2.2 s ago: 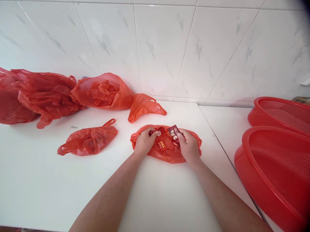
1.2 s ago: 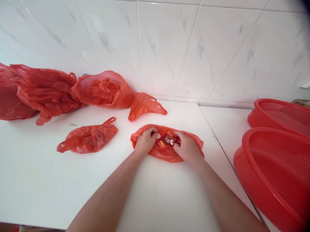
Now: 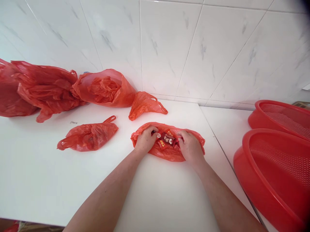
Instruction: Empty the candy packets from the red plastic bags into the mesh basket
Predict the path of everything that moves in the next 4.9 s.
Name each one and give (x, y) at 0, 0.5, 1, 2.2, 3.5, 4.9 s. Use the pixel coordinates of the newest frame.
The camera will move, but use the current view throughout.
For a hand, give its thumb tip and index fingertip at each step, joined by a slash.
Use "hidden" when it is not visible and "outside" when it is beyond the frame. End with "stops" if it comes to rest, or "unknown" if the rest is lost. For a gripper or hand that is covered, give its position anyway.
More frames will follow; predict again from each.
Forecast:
dark red candy packet: (155, 134) (155, 134) (155, 134) (155, 134) (154, 130) (160, 128)
right hand: (182, 139)/(176, 135) (170, 145)/(168, 139) (173, 140)/(169, 135) (181, 141)/(173, 135) (169, 142)/(167, 142) (164, 147)/(160, 147)

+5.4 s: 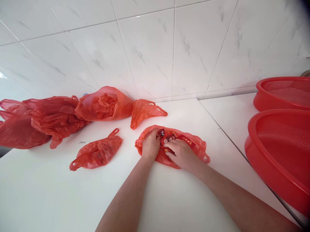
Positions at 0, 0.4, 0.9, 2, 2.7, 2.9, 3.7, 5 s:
dark red candy packet: (171, 139) (172, 143) (174, 145) (172, 145) (173, 145) (173, 142) stops
dark red candy packet: (161, 133) (160, 131) (169, 140) (169, 139) (166, 138) (157, 136) (157, 134) (159, 135)
left hand: (158, 138)/(161, 131) (157, 135)/(160, 131) (164, 143)/(168, 139) (169, 141)/(168, 134) (167, 140)/(167, 131) (158, 138)/(160, 129) (157, 136)/(161, 130) (156, 137)/(160, 132)
right hand: (168, 150)/(165, 150) (172, 145)/(167, 140) (177, 139)/(172, 131) (175, 141)/(173, 140) (176, 141)/(174, 140) (178, 139)/(175, 141) (171, 153)/(173, 154) (179, 140)/(177, 141)

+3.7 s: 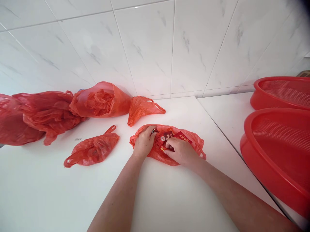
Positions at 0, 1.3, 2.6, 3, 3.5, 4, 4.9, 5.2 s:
dark red candy packet: (169, 139) (170, 140) (167, 140) (168, 142) (166, 142) (168, 144) stops
dark red candy packet: (154, 131) (157, 133) (158, 135) (158, 133) (157, 134) (158, 134) (165, 136) (167, 136)
left hand: (154, 133)/(158, 128) (153, 135)/(157, 129) (156, 138)/(161, 130) (156, 137)/(160, 135) (158, 138)/(156, 132) (154, 137)/(157, 131) (161, 135)/(161, 130) (157, 134)/(159, 130)
right hand: (167, 150)/(169, 151) (176, 137)/(174, 139) (176, 139)/(169, 134) (170, 143)/(168, 142) (168, 143)/(166, 138) (172, 140)/(166, 135) (171, 139)/(173, 141) (173, 138)/(178, 141)

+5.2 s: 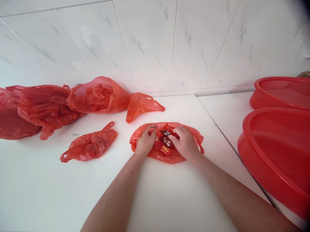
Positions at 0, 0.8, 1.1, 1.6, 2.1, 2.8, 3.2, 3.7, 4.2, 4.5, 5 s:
dark red candy packet: (166, 133) (167, 133) (167, 134) (164, 136) (166, 140) (165, 135) (165, 137) (166, 136) (166, 137) (167, 136) (168, 134)
left hand: (155, 131)/(157, 128) (166, 133)/(167, 133) (166, 133)/(167, 132) (162, 130)/(160, 134) (167, 134)/(165, 136) (163, 129)/(162, 134) (163, 130)/(161, 136) (166, 132)/(163, 135) (166, 132)/(163, 136) (166, 131)/(163, 136) (169, 135)/(165, 137)
right hand: (172, 136)/(176, 139) (167, 137)/(173, 140) (170, 138)/(175, 142) (165, 142)/(173, 145) (170, 142)/(175, 146) (168, 140)/(177, 144) (167, 140)/(176, 144) (167, 139)/(175, 143) (166, 141)/(175, 143) (167, 140)/(176, 143) (170, 139)/(173, 140)

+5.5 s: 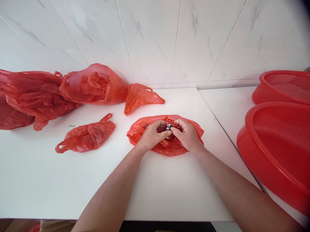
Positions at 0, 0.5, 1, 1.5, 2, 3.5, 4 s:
left hand: (171, 131)/(169, 129) (167, 134)/(167, 133) (167, 135)/(168, 131) (171, 134)/(170, 132) (170, 135)/(168, 132) (166, 127)/(167, 126) (166, 129)/(169, 127)

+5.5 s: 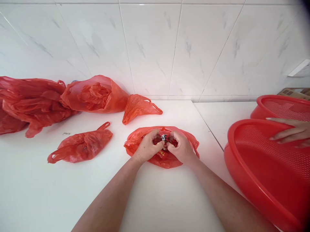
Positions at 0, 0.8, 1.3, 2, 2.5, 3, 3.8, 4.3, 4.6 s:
dark red candy packet: (163, 138) (157, 134) (156, 135) (154, 140) (154, 140) (154, 140) (154, 136) (153, 134) (153, 133)
left hand: (164, 142)/(165, 138) (156, 137)/(157, 132) (154, 137)/(155, 133) (137, 162)/(137, 149) (134, 160)/(139, 149) (149, 152)/(156, 146) (151, 142)/(153, 132) unknown
right hand: (169, 143)/(168, 142) (166, 144)/(166, 144) (172, 141)/(167, 140) (172, 145)/(163, 143) (179, 141)/(169, 133) (180, 138)/(171, 134) (177, 138)/(171, 133) (173, 138)/(169, 134) (164, 139)/(160, 131)

